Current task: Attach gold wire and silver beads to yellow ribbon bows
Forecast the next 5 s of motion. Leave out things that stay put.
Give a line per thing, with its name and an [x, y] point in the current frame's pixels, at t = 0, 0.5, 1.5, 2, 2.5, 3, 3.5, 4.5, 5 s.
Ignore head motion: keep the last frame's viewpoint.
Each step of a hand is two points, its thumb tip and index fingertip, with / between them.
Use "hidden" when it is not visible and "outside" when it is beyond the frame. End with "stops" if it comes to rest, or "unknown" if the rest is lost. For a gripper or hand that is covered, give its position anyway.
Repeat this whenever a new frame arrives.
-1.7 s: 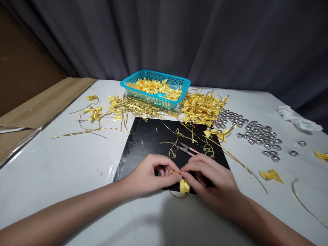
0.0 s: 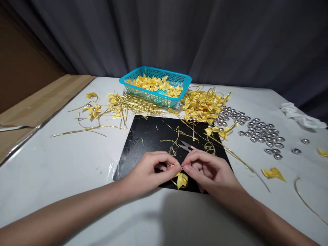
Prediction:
yellow ribbon bow with gold wire: [181, 178] [178, 175] [180, 176] [181, 177] [182, 178] [181, 176] [179, 171] stops
left hand: [180, 168]/[179, 175] [178, 167]/[179, 170] [178, 168]/[177, 170] [179, 167]/[178, 171] [181, 171]/[179, 176] [181, 167]/[179, 173] [179, 163]/[178, 169] [179, 164]/[178, 169] [180, 165]/[179, 162]
right hand: [184, 165]/[184, 170] [178, 166]/[181, 170] [179, 165]/[181, 171] [182, 165]/[184, 173] [184, 167]/[183, 173] [185, 164]/[184, 171] [181, 164]/[182, 169] [187, 154]/[188, 161] [180, 163]/[182, 170]

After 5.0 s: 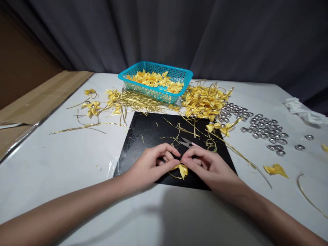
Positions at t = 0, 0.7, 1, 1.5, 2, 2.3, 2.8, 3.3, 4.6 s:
yellow ribbon bow with gold wire: [181, 169] [182, 167] [181, 169] [181, 169] [179, 163] [176, 158] [178, 162] [178, 164] [181, 167]
pink-handled thread snips: [191, 144] [191, 144] [191, 144] [194, 146] [208, 131] [204, 151] [191, 160] [189, 161] [190, 150]
left hand: [181, 162]/[180, 159] [183, 168]/[181, 163] [182, 171]/[182, 168] [181, 172]/[188, 165] [179, 164]/[184, 155] [178, 160]/[180, 147] [179, 164]/[183, 151] [181, 167]/[184, 153] [181, 170]/[183, 145]
right hand: [181, 160]/[183, 167] [188, 158]/[187, 164] [188, 157]/[191, 164] [195, 149]/[201, 149] [207, 135]/[206, 137] [204, 152]/[209, 164] [189, 159]/[194, 171] [186, 161]/[193, 172] [190, 155]/[189, 156]

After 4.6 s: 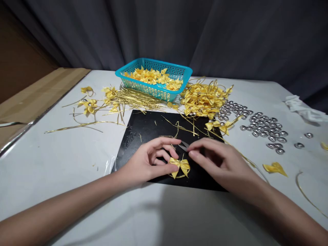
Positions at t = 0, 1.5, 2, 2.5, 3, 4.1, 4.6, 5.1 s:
yellow ribbon bow with gold wire: [179, 166] [181, 163] [182, 164] [179, 166] [179, 168] [177, 169] [177, 169] [169, 155]
left hand: [180, 170]/[181, 144] [166, 162]/[173, 163] [176, 159]/[168, 167] [168, 158]/[161, 167] [172, 161]/[163, 169] [163, 166]/[159, 172] [166, 164]/[158, 170] [160, 158]/[154, 165]
right hand: [188, 154]/[188, 154] [183, 157]/[184, 152] [192, 156]/[193, 156] [193, 159]/[196, 160] [192, 162]/[193, 165] [196, 164]/[201, 166] [198, 163]/[207, 163] [207, 158]/[216, 158]

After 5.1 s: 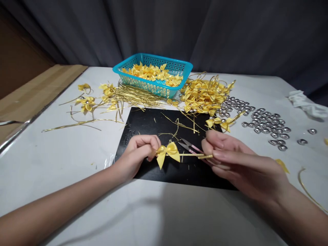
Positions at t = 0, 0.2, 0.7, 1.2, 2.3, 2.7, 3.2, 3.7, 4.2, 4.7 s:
yellow ribbon bow with gold wire: [168, 153] [175, 160] [177, 163] [180, 161] [176, 163] [179, 160] stops
left hand: [159, 156]/[152, 163] [167, 157]/[158, 165] [170, 157]/[159, 167] [176, 162]/[172, 164] [177, 157]/[177, 160] [175, 155]/[177, 160] [178, 154]/[176, 157] [176, 149]/[174, 156] [179, 154]/[178, 153] [178, 156]/[179, 157]
right hand: [207, 155]/[217, 155] [199, 156]/[208, 157] [199, 156]/[203, 152] [186, 158]/[181, 153] [180, 160]/[180, 162] [187, 155]/[185, 160] [188, 156]/[185, 158] [188, 155]/[186, 157] [191, 157]/[181, 156] [189, 154]/[188, 155]

